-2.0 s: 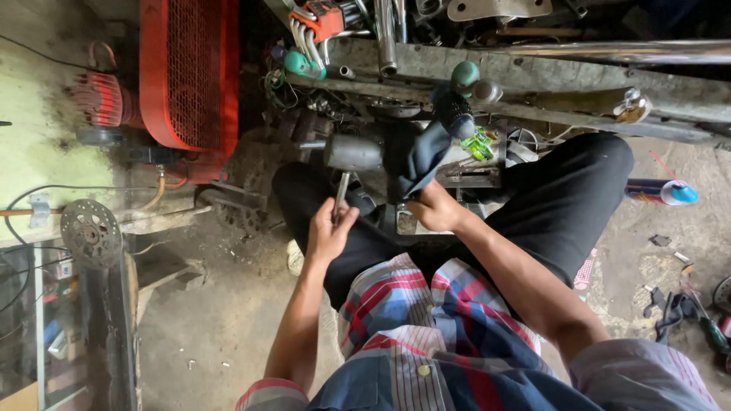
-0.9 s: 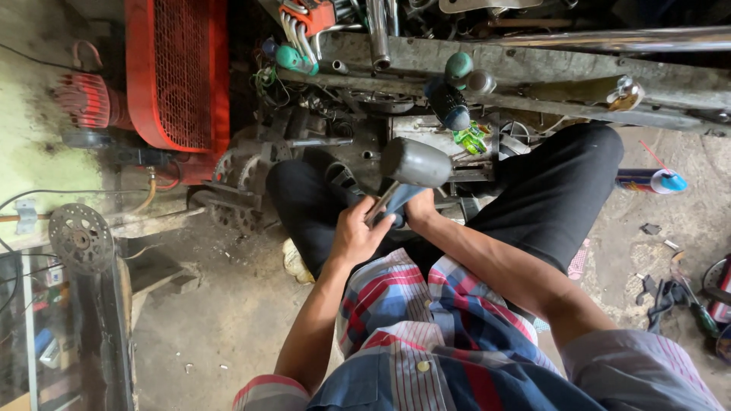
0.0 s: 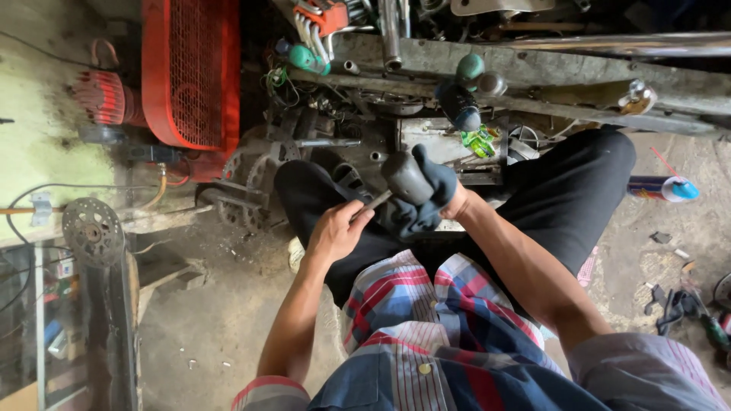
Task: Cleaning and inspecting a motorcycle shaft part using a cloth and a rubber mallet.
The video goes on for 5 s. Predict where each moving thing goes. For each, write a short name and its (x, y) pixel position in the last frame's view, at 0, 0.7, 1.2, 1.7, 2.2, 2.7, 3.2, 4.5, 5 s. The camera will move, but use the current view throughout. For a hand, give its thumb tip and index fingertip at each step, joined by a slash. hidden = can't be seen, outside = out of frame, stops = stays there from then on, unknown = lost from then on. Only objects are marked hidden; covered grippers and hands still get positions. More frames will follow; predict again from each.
rubber mallet with metal handle: (401, 183) (408, 190) (401, 183) (401, 192) (398, 199) (388, 195) (382, 204) (415, 200) (420, 199)
dark blue-gray cloth: (425, 200) (436, 198) (417, 184) (415, 185) (412, 192) (397, 207) (401, 208) (435, 171) (439, 164)
left hand: (368, 212)/(361, 213) (376, 216)/(367, 218) (405, 222)/(408, 224) (411, 241)/(403, 235) (424, 234)/(432, 221) (387, 159)/(386, 160) (362, 148)/(363, 155) (376, 186)/(368, 202) (388, 198)/(377, 205)
right hand: (427, 149)/(392, 184) (424, 210)/(407, 196) (399, 197)/(410, 167) (404, 201)/(412, 190) (407, 215)/(435, 207) (413, 216)/(413, 207) (404, 219)/(395, 196) (433, 174)/(423, 164) (442, 168)/(438, 167)

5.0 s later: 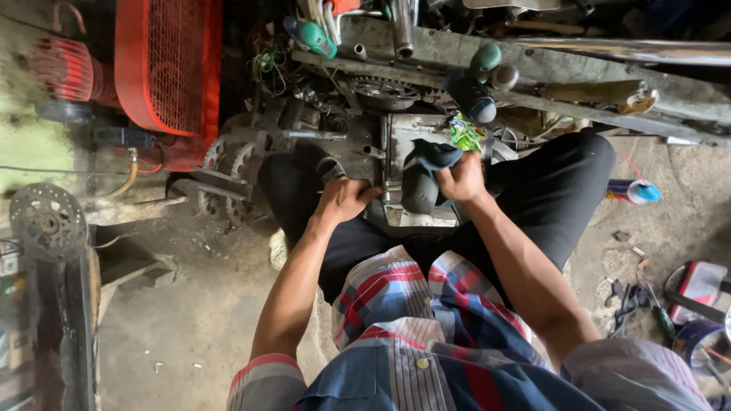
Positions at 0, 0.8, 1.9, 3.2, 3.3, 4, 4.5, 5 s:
rubber mallet with metal handle: (412, 191) (366, 156) (395, 153) (412, 177) (409, 179) (408, 182) (381, 191) (374, 174)
dark blue-gray cloth: (433, 156) (437, 141) (420, 144) (433, 180) (430, 175) (407, 165) (402, 142) (387, 158)
left hand: (381, 189)/(368, 196) (342, 179)/(327, 199) (374, 194)/(369, 189) (374, 198)/(373, 191) (374, 199)/(371, 191) (424, 241)/(430, 197) (391, 172)/(398, 169) (338, 168)/(353, 186)
right hand: (436, 161)/(432, 160) (476, 130)/(448, 121) (402, 156)/(419, 126) (431, 183)/(422, 150) (424, 182)/(422, 143) (418, 188)/(418, 154) (399, 187)/(395, 156) (394, 178)/(393, 164)

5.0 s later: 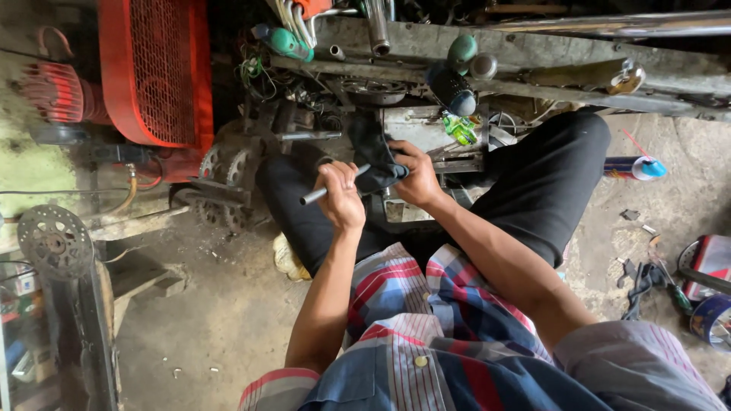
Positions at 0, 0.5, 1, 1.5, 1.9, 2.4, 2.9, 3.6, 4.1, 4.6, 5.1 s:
rubber mallet with metal handle: (361, 171) (369, 201) (350, 186) (363, 186) (370, 189) (384, 197) (394, 200) (412, 182) (427, 169) (423, 163) (417, 140)
dark blue-gray cloth: (375, 154) (372, 168) (374, 162) (384, 171) (391, 159) (387, 156) (394, 156) (424, 151) (447, 138) (443, 140) (451, 155)
left hand: (323, 168)/(341, 185) (392, 208)/(372, 213) (346, 164)/(359, 188) (349, 172)/(347, 195) (380, 183)/(374, 197) (413, 205)/(391, 211) (424, 213)/(396, 212) (304, 155)/(324, 180) (356, 161)/(332, 153) (384, 176)/(373, 181) (377, 167)/(365, 180)
right hand: (384, 173)/(381, 160) (387, 208)/(368, 187) (378, 181)/(377, 168) (394, 180)/(380, 145) (388, 161)/(389, 160) (387, 159)/(387, 151) (398, 157)/(398, 153) (425, 129)/(418, 135) (451, 113)/(436, 124) (453, 124)/(432, 126) (462, 129)/(439, 137)

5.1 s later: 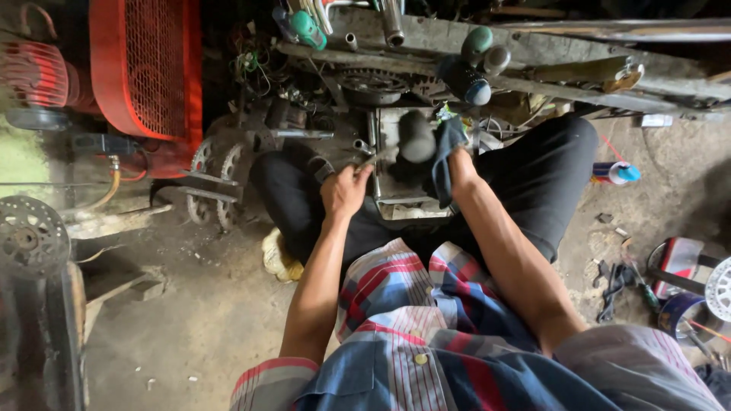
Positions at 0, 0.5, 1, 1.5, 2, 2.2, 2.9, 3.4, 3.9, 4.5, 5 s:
rubber mallet with metal handle: (410, 142) (359, 108) (385, 111) (377, 110) (376, 109) (378, 107) (390, 109) (394, 109) (407, 120) (355, 111) (359, 103)
dark blue-gray cloth: (441, 158) (397, 161) (371, 152) (370, 166) (366, 162) (369, 154) (377, 151) (393, 142) (427, 141) (424, 125) (407, 142)
left hand: (370, 167)/(357, 180) (348, 163)/(357, 167) (391, 188)/(391, 178) (383, 186)/(383, 184) (383, 189)/(384, 182) (384, 185)/(382, 173) (377, 180)/(377, 190) (379, 179)/(383, 180) (377, 168)/(382, 189) (382, 173)/(369, 179) (400, 172)/(382, 175)
right hand: (451, 133)/(429, 140) (400, 160)/(391, 144) (374, 144)/(373, 144) (380, 142)/(371, 127) (367, 153)/(367, 148) (371, 138)/(367, 144) (386, 131)/(381, 138) (422, 121)/(400, 121) (456, 123)/(445, 123) (465, 124)/(437, 114) (425, 151)/(406, 145)

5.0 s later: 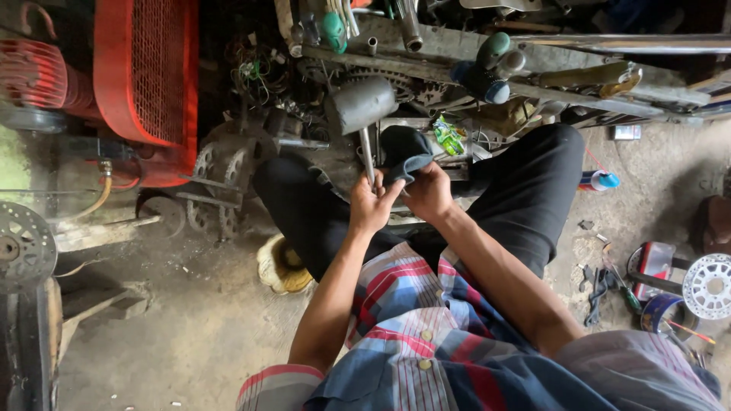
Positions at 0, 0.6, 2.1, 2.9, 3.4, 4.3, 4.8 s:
rubber mallet with metal handle: (362, 114) (423, 125) (424, 168) (432, 148) (395, 170) (367, 174) (391, 149)
dark blue-gray cloth: (405, 154) (408, 179) (432, 187) (455, 160) (418, 169) (401, 164) (426, 125)
left hand: (401, 182)/(383, 185) (424, 202)/(407, 201) (383, 174)/(378, 176) (384, 155)/(375, 159) (391, 200)/(363, 194) (361, 168)/(372, 163) (277, 201)/(309, 205)
right hand: (423, 163)/(404, 157) (419, 157)/(408, 157) (413, 184)/(409, 150) (421, 163)/(416, 154) (410, 183)/(406, 183) (393, 180)/(388, 176) (365, 171)/(367, 162)

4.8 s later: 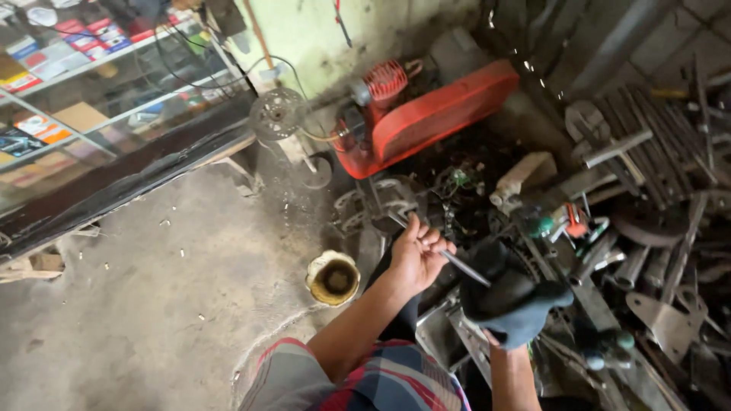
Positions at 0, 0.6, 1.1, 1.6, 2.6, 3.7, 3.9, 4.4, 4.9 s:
rubber mallet with metal handle: (485, 281) (473, 260) (511, 325) (512, 316) (473, 308) (472, 265) (476, 247) (527, 269) (512, 268)
dark blue-gray cloth: (514, 301) (521, 311) (529, 299) (556, 316) (507, 308) (535, 291) (502, 299) (507, 303) (483, 313)
left hand: (410, 214)/(419, 236) (358, 200)/(377, 225) (424, 243)/(430, 260) (427, 362)/(436, 349) (453, 310)/(449, 284) (436, 283)/(418, 302) (446, 271)/(430, 293) (449, 307)/(443, 316) (429, 313)/(424, 321)
right hand: (453, 270)/(456, 270) (498, 254)/(540, 270) (544, 264)/(542, 266) (541, 313)/(536, 287) (496, 311)/(501, 296) (570, 260)/(554, 251) (485, 281)/(495, 278) (520, 266)/(496, 270) (506, 293)/(490, 292)

